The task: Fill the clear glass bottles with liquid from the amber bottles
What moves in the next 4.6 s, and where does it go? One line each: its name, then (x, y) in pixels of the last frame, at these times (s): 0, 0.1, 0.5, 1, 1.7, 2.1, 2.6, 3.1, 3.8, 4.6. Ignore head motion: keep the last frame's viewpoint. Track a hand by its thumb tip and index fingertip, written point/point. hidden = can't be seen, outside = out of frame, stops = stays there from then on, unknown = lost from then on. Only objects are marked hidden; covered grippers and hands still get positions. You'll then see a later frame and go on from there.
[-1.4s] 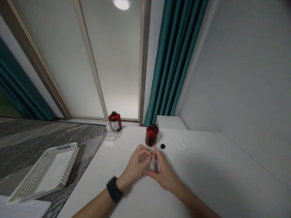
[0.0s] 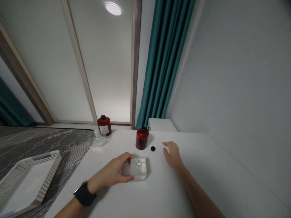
clear pump top with tube: hidden hidden hidden (169, 147) (158, 158) (156, 159) (142, 153) (139, 158) stops
left hand: (130, 177)/(133, 162) (131, 177)/(134, 162) (131, 176)/(135, 162) (131, 177)/(134, 163) (131, 179)/(134, 164) (132, 179)/(134, 163) (132, 179)/(134, 163) (132, 179)/(134, 162) (132, 179)/(134, 163) (135, 176)/(138, 158)
right hand: (165, 150)/(162, 145) (168, 148)/(166, 143) (169, 149)/(168, 146) (167, 147)/(168, 145) (159, 158)/(157, 157) (157, 160)/(153, 160) (145, 158)/(143, 143) (142, 163)/(141, 149) (140, 167)/(141, 149) (139, 167)/(142, 148)

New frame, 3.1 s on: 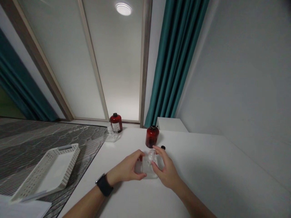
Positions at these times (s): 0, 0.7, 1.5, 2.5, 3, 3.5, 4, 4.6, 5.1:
left hand: (143, 176)/(146, 160) (144, 176)/(145, 160) (147, 173)/(149, 156) (150, 162)/(147, 162) (147, 166)/(147, 159) (148, 170)/(146, 162) (149, 162)/(148, 162) (149, 162)/(147, 164) (148, 171)/(147, 161)
right hand: (154, 161)/(153, 147) (151, 165)/(152, 147) (150, 165)/(153, 146) (153, 160)/(152, 160) (152, 161)/(151, 159) (152, 162)/(150, 159) stops

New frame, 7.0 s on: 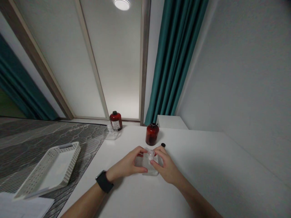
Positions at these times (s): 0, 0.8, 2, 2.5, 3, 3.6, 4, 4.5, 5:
left hand: (147, 172)/(149, 155) (148, 172)/(149, 155) (148, 167)/(150, 152) (149, 169)/(152, 152) (149, 168)/(150, 153) (149, 166)/(150, 152) (150, 166)/(149, 153) (149, 163)/(149, 151) (153, 157)/(149, 156)
right hand: (152, 161)/(150, 157) (151, 165)/(153, 141) (152, 159)/(154, 141) (154, 158)/(153, 142) (152, 155)/(150, 145) (152, 155)/(149, 149) (151, 154)/(148, 149) (157, 161)/(154, 147) (149, 172)/(148, 151)

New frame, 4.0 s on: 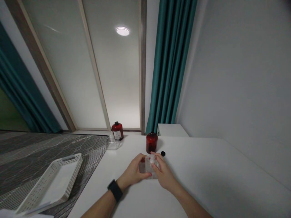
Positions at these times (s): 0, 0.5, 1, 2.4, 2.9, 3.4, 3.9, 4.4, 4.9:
square clear glass bottle: (152, 168) (151, 168) (149, 170) (153, 168) (174, 157) (181, 150) stops
clear pump top with tube: (152, 159) (152, 159) (150, 161) (154, 162) (176, 151) (182, 143) stops
left hand: (150, 175)/(150, 161) (150, 172)/(149, 159) (153, 165)/(149, 164) (150, 178)/(150, 161) (146, 167)/(151, 162) (148, 168)/(152, 166) (148, 169)/(153, 167) (145, 152)/(145, 142) (154, 147)/(150, 134)
right hand: (151, 163)/(148, 157) (157, 169)/(155, 155) (150, 181)/(149, 160) (152, 181)/(151, 162) (174, 163)/(172, 149) (181, 153)/(183, 142) (165, 157)/(161, 149) (163, 156)/(160, 153) (163, 156)/(161, 155)

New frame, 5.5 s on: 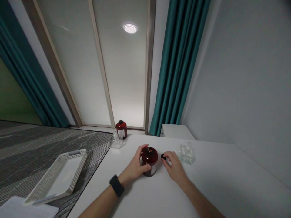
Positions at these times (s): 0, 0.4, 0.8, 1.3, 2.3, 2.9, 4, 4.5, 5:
amber bottle with white label: (149, 161) (153, 164) (157, 169) (158, 169) (159, 170) (160, 169) stops
small black bottle cap: (163, 156) (165, 148) (159, 156) (160, 156) (160, 157) (160, 157) (162, 158) stops
left hand: (152, 166)/(149, 146) (154, 163)/(152, 150) (159, 169)/(158, 154) (159, 169)/(158, 155) (155, 169)/(158, 157) (155, 170)/(157, 158) (157, 171)/(158, 159) (160, 172)/(159, 159) (161, 172)/(159, 160)
right hand: (164, 158)/(163, 158) (167, 151)/(165, 147) (161, 159)/(158, 157) (162, 160)/(159, 160) (163, 160)/(160, 158) (160, 166)/(160, 158) (164, 160)/(160, 150) (165, 159)/(159, 158) (165, 159)/(159, 157)

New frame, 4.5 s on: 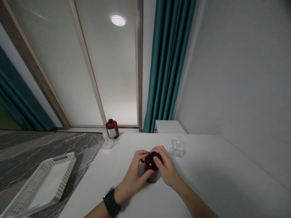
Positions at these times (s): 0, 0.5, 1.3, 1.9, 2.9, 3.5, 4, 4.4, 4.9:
square clear glass bottle: (178, 148) (178, 148) (178, 148) (178, 148) (179, 147) (193, 139) (209, 136) (216, 132) (217, 131)
clear pump top with tube: (179, 141) (179, 141) (179, 141) (179, 141) (181, 140) (194, 135) (211, 132) (219, 129) (221, 128)
amber bottle with white label: (152, 167) (153, 167) (151, 163) (145, 158) (145, 142) (145, 142) (145, 142) hidden hidden
small black bottle cap: (154, 155) (154, 155) (153, 146) (146, 147) (147, 134) (147, 134) hidden hidden hidden
left hand: (151, 169)/(149, 157) (152, 169)/(149, 157) (148, 166)/(147, 151) (147, 165)/(145, 148) (174, 154)/(172, 139) (190, 146)/(188, 136) (206, 142)/(202, 132) (215, 137)/(209, 129) (214, 139)/(210, 127)
right hand: (155, 156)/(150, 155) (155, 156)/(150, 154) (150, 164)/(153, 147) (152, 162)/(152, 146) (188, 153)/(183, 149) (204, 152)/(198, 143) (226, 148)/(221, 144) (231, 146)/(229, 143) (236, 147)/(233, 144)

